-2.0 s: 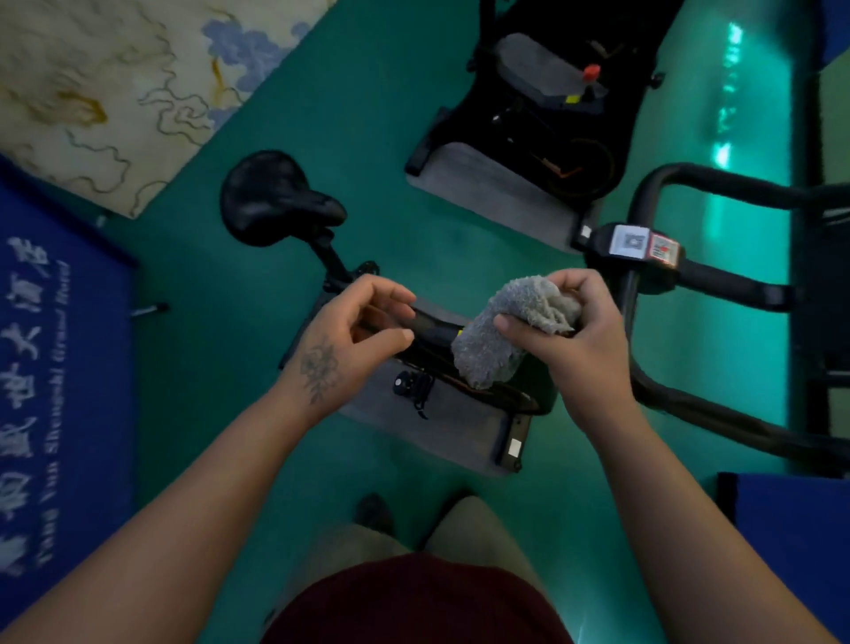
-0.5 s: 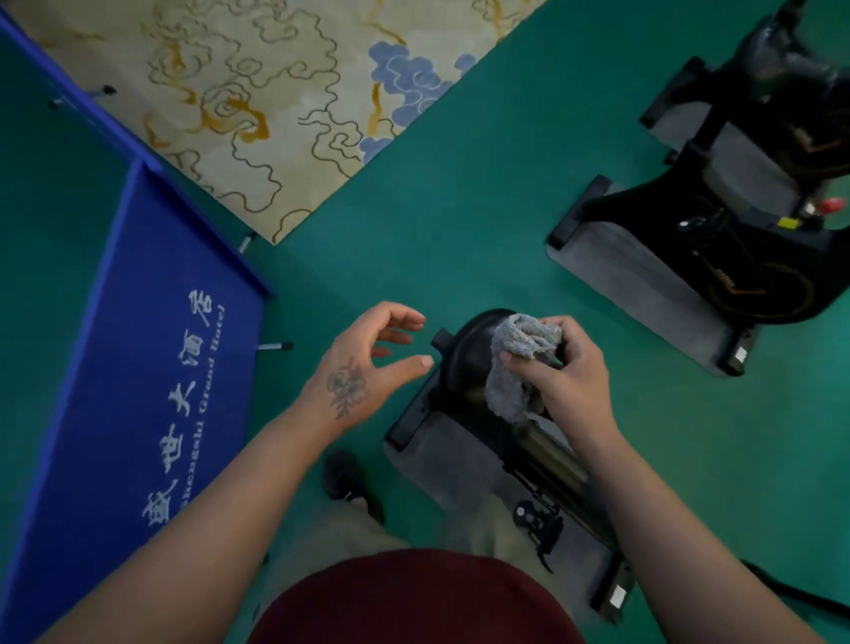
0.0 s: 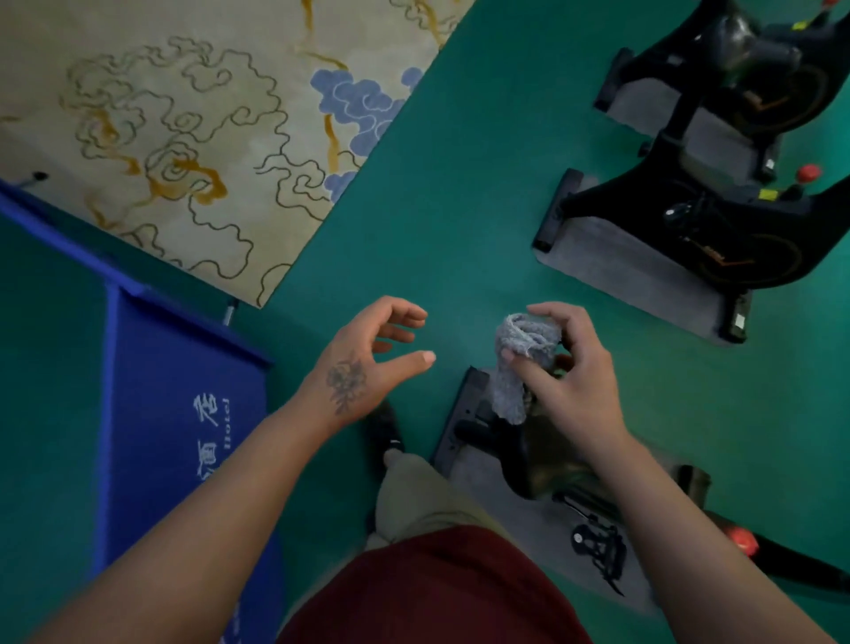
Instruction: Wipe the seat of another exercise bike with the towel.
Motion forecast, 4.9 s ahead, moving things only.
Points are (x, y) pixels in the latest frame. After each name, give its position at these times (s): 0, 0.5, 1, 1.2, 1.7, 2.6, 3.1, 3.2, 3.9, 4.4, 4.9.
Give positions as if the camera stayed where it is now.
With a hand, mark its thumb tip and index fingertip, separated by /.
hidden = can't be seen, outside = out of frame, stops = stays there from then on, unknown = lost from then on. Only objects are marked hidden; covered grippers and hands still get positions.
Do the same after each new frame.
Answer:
gray towel: (521, 361) (481, 186) (526, 80) (551, 47) (676, 31) outside outside (786, 4) (796, 24) (759, 10) (755, 25)
left hand: (430, 356)/(424, 323) (424, 156)/(425, 139) (492, 27)/(508, 5) outside outside outside outside outside (725, 36)/(734, 10) (736, 24)/(735, 7) (730, 30)/(732, 8)
right hand: (507, 353)/(529, 318) (471, 184)/(486, 160) (519, 79)/(536, 61) (545, 49)/(562, 31) (671, 32)/(693, 17) outside outside outside/(800, 6) (798, 16)/(801, 26) (762, 4)/(760, 1) (758, 23)/(756, 21)

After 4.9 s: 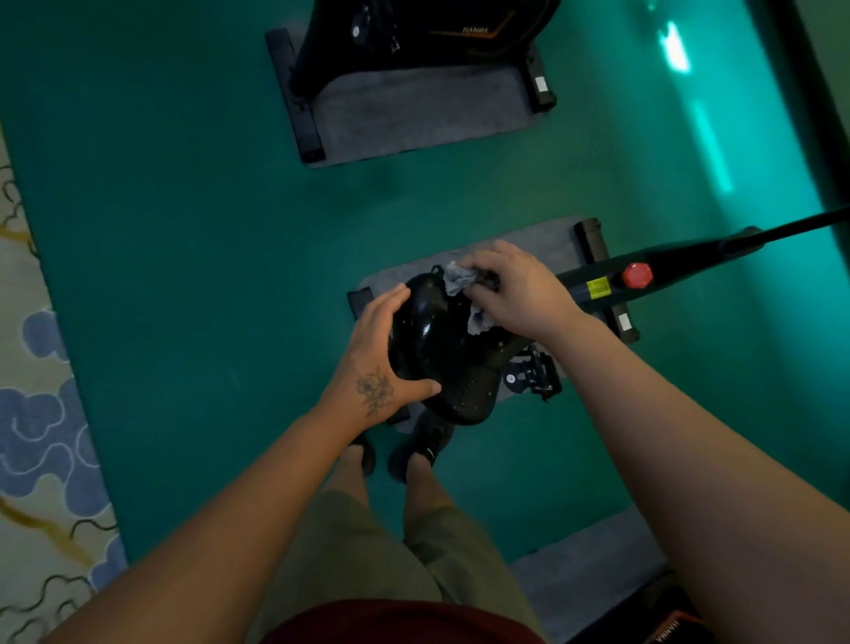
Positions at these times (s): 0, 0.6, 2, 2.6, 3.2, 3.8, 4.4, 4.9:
gray towel: (465, 285) (468, 283) (416, 278) (408, 286) (418, 280) (435, 284) (450, 290) (481, 301)
left hand: (442, 384)/(408, 292) (443, 385)/(401, 297) (438, 399)/(395, 307) (430, 390)/(389, 308) (428, 375)/(387, 295) (430, 381)/(398, 300) (435, 382)/(402, 300) (450, 381)/(407, 301)
right hand: (468, 287)/(459, 267) (453, 294)/(454, 277) (415, 295)/(405, 283) (405, 303)/(399, 291) (416, 297)/(413, 269) (445, 298)/(436, 281) (460, 300)/(444, 280) (488, 314)/(471, 294)

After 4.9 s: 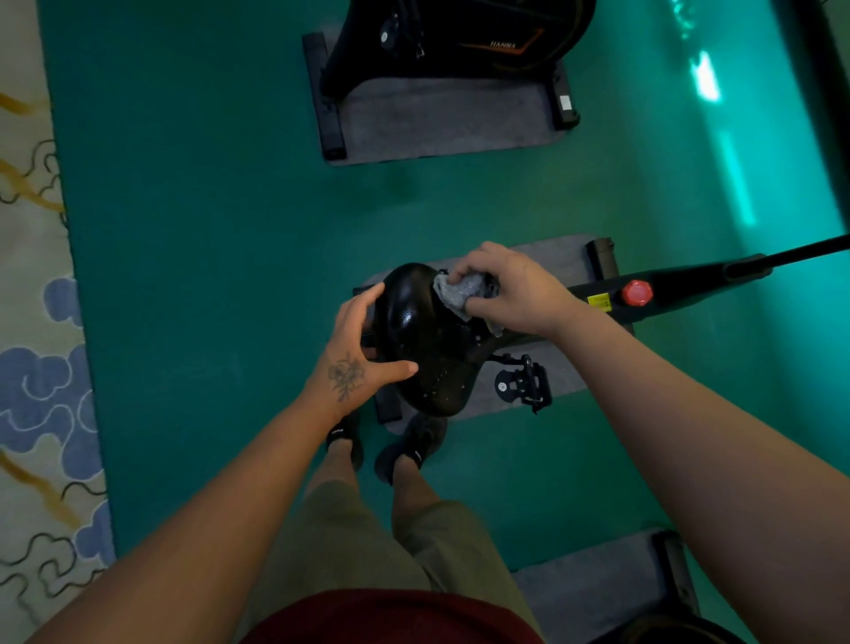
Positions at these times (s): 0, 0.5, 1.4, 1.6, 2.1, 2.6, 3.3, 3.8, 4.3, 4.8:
gray towel: (462, 292) (494, 296) (488, 291) (526, 287) (509, 286) (547, 289) (564, 294) (544, 332) (520, 349) (514, 365)
left hand: (421, 367)/(388, 285) (422, 364)/(390, 282) (426, 362)/(389, 285) (422, 345)/(390, 284) (437, 315)/(424, 267) (461, 308)/(465, 287) (494, 307)/(484, 294) (490, 310)/(486, 296) (486, 311)/(481, 299) (492, 315)/(483, 301)
right hand: (468, 306)/(453, 285) (478, 307)/(481, 291) (474, 306)/(475, 293) (512, 301)/(512, 289) (495, 300)/(497, 292) (525, 295)/(531, 288) (545, 286)/(551, 281) (541, 310)/(556, 320) (535, 334)/(532, 345) (512, 340)/(522, 353)

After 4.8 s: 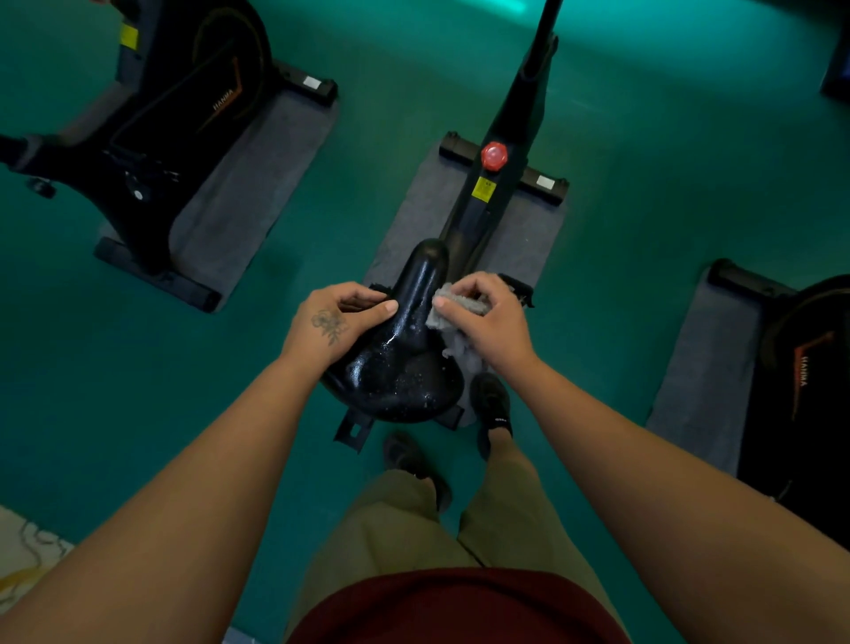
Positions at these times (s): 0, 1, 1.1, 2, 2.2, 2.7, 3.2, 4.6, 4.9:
gray towel: (457, 316) (456, 335) (456, 321) (462, 341) (477, 372) (473, 380) (467, 379) (448, 370) (431, 348)
left hand: (400, 306)/(388, 301) (396, 308)/(389, 303) (396, 307)/(389, 302) (397, 307)/(389, 302) (396, 308)/(389, 304) (396, 309)/(389, 307) (390, 309)/(387, 306) (355, 333)/(352, 314) (347, 338)/(348, 316)
right hand: (436, 302)/(452, 302) (444, 326)/(446, 324) (447, 300)/(451, 298) (444, 346)/(450, 341) (460, 369)/(464, 364) (470, 349)/(473, 376) (460, 352)/(458, 359) (440, 380)/(445, 365) (424, 361)/(428, 337)

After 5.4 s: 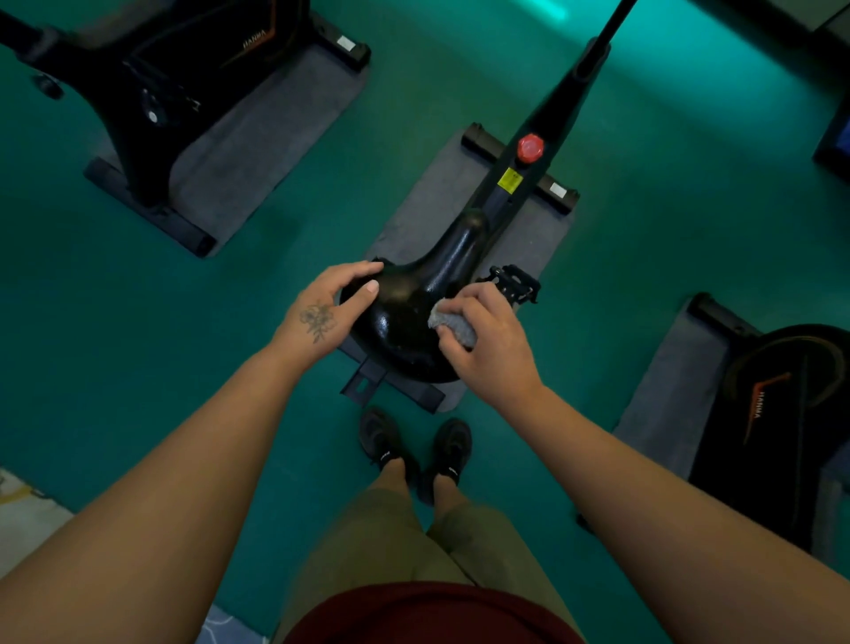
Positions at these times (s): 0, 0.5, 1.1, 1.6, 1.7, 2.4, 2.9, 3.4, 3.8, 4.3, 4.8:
gray towel: (452, 323) (448, 287) (415, 285) (399, 278) (397, 281) (384, 301) (378, 322) (397, 340) (433, 362) (422, 362) (466, 324)
left hand: (375, 288)/(383, 270) (378, 291)/(382, 270) (365, 294)/(381, 267) (366, 294)/(377, 266) (366, 294)/(378, 266) (355, 305)/(365, 272) (351, 315)/(355, 278) (362, 339)/(352, 298) (369, 345)/(353, 308) (367, 343)/(354, 303) (411, 341)/(401, 309)
right hand: (445, 329)/(448, 311) (439, 299)/(453, 276) (407, 292)/(421, 275) (391, 283)/(399, 270) (391, 287)/(397, 273) (378, 304)/(373, 293) (364, 330)/(357, 317) (386, 358)/(379, 338) (423, 370)/(411, 364) (413, 368)/(404, 357) (447, 327)/(454, 317)

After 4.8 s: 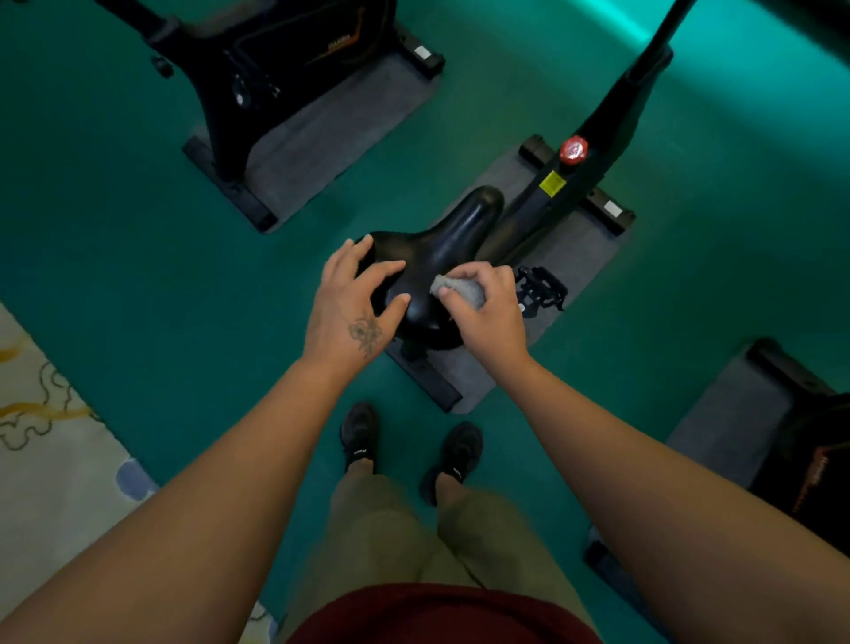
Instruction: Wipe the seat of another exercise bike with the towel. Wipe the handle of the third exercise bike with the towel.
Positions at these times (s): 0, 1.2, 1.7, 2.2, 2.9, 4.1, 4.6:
gray towel: (458, 289) (447, 341) (384, 332) (434, 351) (468, 375) (763, 342) outside
left hand: (404, 299)/(400, 268) (401, 292)/(409, 267) (395, 287)/(408, 269) (392, 283)/(406, 268) (415, 293)/(430, 269) (662, 263)/(665, 217) (825, 139)/(830, 89)
right hand: (439, 290)/(447, 280) (449, 326)/(460, 338) (368, 325)/(386, 326) (438, 340)/(449, 345) (473, 357)/(495, 357) (778, 304)/(794, 305) outside

